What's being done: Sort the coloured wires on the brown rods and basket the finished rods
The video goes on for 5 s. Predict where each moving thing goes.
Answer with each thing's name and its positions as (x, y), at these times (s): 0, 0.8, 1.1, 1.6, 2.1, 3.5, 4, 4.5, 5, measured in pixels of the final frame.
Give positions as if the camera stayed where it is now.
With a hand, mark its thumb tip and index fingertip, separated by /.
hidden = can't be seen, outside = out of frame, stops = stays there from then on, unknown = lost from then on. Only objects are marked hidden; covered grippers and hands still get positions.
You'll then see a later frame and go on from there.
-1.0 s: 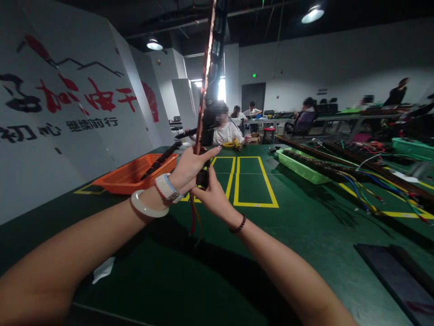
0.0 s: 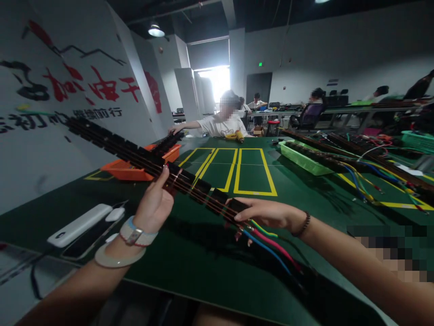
brown rod with coloured wires: (161, 170) (193, 194) (190, 186) (183, 185) (178, 187) (184, 189) (184, 191) (180, 192) (180, 192)
left hand: (169, 170)/(171, 166) (192, 197)/(190, 203) (189, 210)/(194, 207) (262, 230)/(266, 234) (264, 223)/(270, 228) (262, 225)/(263, 223) (263, 225)/(267, 225) (256, 217)/(258, 215) (253, 212)/(256, 214)
right hand: (238, 220)/(223, 208) (244, 202)/(247, 213) (239, 196)/(241, 204) (254, 199)/(251, 195) (256, 217)/(257, 213) (256, 219)/(255, 213) (260, 222)/(259, 219) (257, 219)/(260, 221) (255, 223)/(254, 220)

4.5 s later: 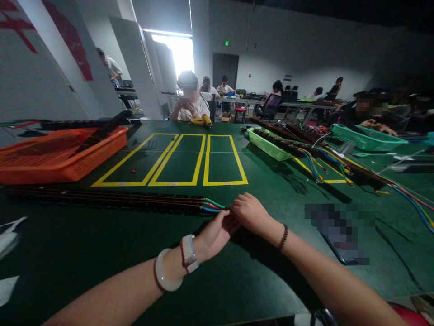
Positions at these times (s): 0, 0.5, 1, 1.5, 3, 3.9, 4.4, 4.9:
left hand: (231, 212)/(233, 210) (227, 206)/(231, 209) (227, 204)/(239, 208) (230, 206)/(239, 210) (230, 208)/(242, 215) (231, 208)/(241, 211) (234, 209)/(246, 218) (239, 215)/(250, 226)
right hand: (231, 213)/(235, 215) (229, 218)/(228, 216) (239, 219)/(236, 212) (243, 205)/(238, 202) (244, 214)/(252, 219) (244, 201)/(258, 209) (248, 219)/(255, 224) (248, 212)/(259, 214)

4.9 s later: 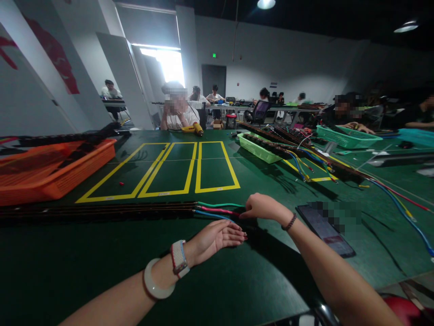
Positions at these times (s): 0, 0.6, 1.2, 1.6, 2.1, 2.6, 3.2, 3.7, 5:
left hand: (230, 220)/(242, 230) (231, 221)/(240, 229) (228, 218)/(236, 220) (221, 214)/(225, 214) (217, 208)/(222, 211) (218, 208)/(230, 210) (218, 209)/(230, 213) stops
right hand: (240, 216)/(251, 217) (226, 219)/(225, 211) (225, 213)/(225, 214) (225, 215)/(226, 217) (223, 222)/(217, 213) (231, 211)/(234, 211) (235, 209)/(236, 211) (230, 195)/(232, 194) (234, 225)/(229, 217)

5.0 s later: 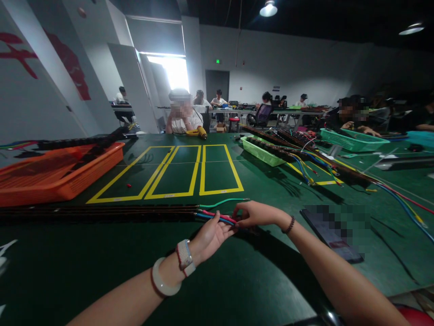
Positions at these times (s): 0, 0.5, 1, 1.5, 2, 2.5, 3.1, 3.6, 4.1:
left hand: (222, 211)/(232, 217) (220, 215)/(225, 221) (221, 213)/(227, 220) (220, 211)/(231, 217) (234, 219)/(242, 233) (234, 220)/(241, 236) (235, 220)/(242, 238) (235, 220)/(241, 235) (230, 216)/(240, 219)
right hand: (238, 227)/(234, 220) (236, 206)/(238, 199) (236, 211)/(239, 206) (244, 235)/(239, 227) (247, 223)/(236, 219) (244, 226)/(236, 223) (228, 227)/(221, 201) (226, 220)/(221, 206) (226, 211)/(224, 211)

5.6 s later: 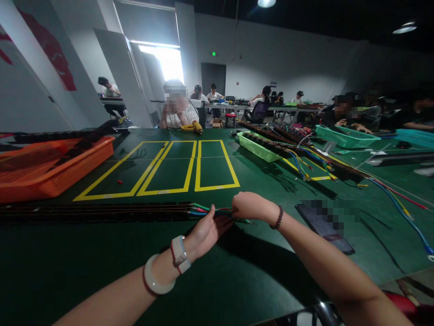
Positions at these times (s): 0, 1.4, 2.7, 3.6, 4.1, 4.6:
left hand: (217, 207)/(229, 209) (218, 206)/(229, 210) (219, 208)/(228, 211) (236, 228)/(245, 248) (130, 175)/(121, 174) unknown
right hand: (235, 214)/(238, 213) (232, 206)/(242, 208) (234, 197)/(241, 198) (237, 217)/(241, 216) (249, 195)/(251, 199) (258, 186)/(258, 191)

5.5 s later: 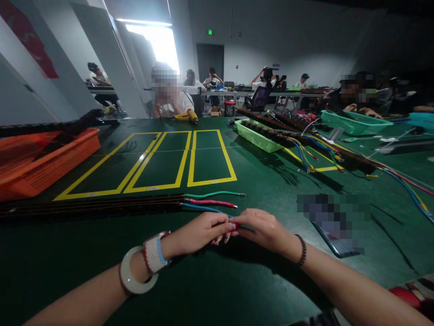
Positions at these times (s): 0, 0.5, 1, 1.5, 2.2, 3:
small red cap: (234, 226) (242, 200) (240, 198) (237, 198) (233, 200) (231, 200)
left hand: (237, 225)/(231, 238) (230, 211)/(230, 203) (229, 203)/(227, 205) stops
right hand: (236, 234)/(231, 222) (246, 204)/(243, 202) (244, 204)/(241, 201) (244, 203)/(241, 200) (239, 204)/(238, 202) (237, 203)/(235, 202)

